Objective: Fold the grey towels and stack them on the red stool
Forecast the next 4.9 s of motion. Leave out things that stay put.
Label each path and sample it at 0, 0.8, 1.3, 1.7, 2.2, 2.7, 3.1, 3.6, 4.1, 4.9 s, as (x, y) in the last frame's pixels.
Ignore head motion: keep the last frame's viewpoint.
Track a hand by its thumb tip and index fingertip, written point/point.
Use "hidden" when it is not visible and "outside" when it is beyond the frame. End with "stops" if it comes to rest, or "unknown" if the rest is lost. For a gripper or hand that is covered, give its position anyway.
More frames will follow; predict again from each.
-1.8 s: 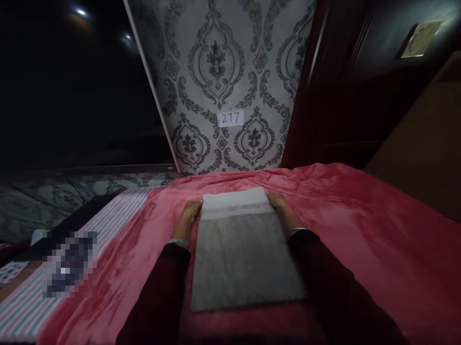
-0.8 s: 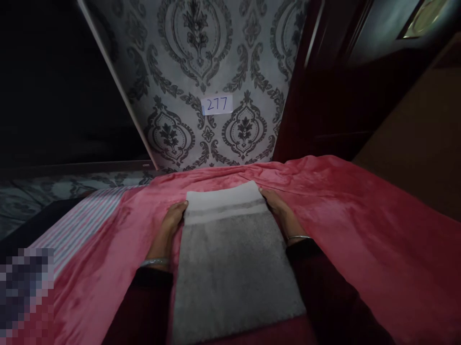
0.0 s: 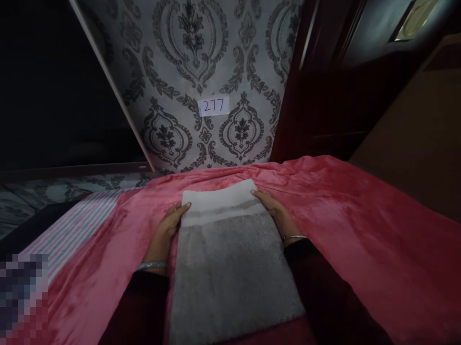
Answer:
left hand: (193, 205)/(194, 206) (192, 205)/(191, 208) (188, 201)/(189, 211) (188, 204)/(189, 205) (216, 214)/(214, 201) (195, 209)/(190, 201) (206, 210)/(197, 200) (218, 233)/(209, 216) (209, 251)/(206, 231) (201, 304)/(199, 270)
right hand: (249, 191)/(247, 195) (252, 194)/(251, 197) (253, 193)/(251, 192) (255, 194)/(252, 193) (231, 207)/(229, 197) (248, 199)/(246, 191) (239, 207)/(237, 195) (237, 224)/(235, 209) (265, 242)/(264, 222) (285, 277)/(279, 248)

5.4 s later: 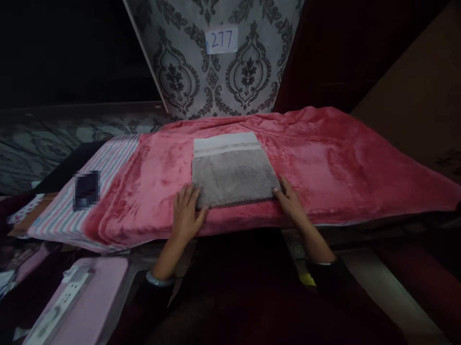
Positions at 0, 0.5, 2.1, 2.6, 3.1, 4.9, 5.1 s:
grey towel with white stripes: (230, 170) (234, 168) (264, 201) (264, 197) (239, 184) (337, 160) outside
left hand: (206, 205)/(201, 188) (226, 203)/(238, 191) (234, 154)/(226, 155) (232, 147)/(227, 147) (208, 161)/(202, 164) unknown
right hand: (275, 187)/(277, 172) (271, 195)/(272, 198) (306, 203)/(298, 203) (305, 193)/(301, 192) (280, 172)/(281, 169) (412, 212)/(406, 195) outside

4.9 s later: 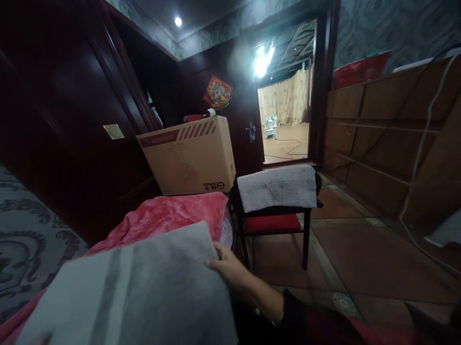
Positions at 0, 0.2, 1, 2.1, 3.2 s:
grey towel with white stripes: (140, 292) (192, 236) (278, 177) (280, 186) (280, 184)
right hand: (200, 266)/(198, 251) (260, 229)/(257, 216) (290, 195)/(289, 193) (304, 173)/(307, 174) (308, 167)/(310, 171)

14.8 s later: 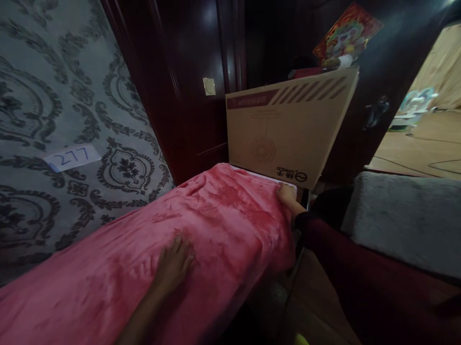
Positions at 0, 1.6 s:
left hand: (187, 256)/(189, 242) (213, 248)/(208, 226)
right hand: (278, 190)/(278, 185) (222, 163)/(223, 162)

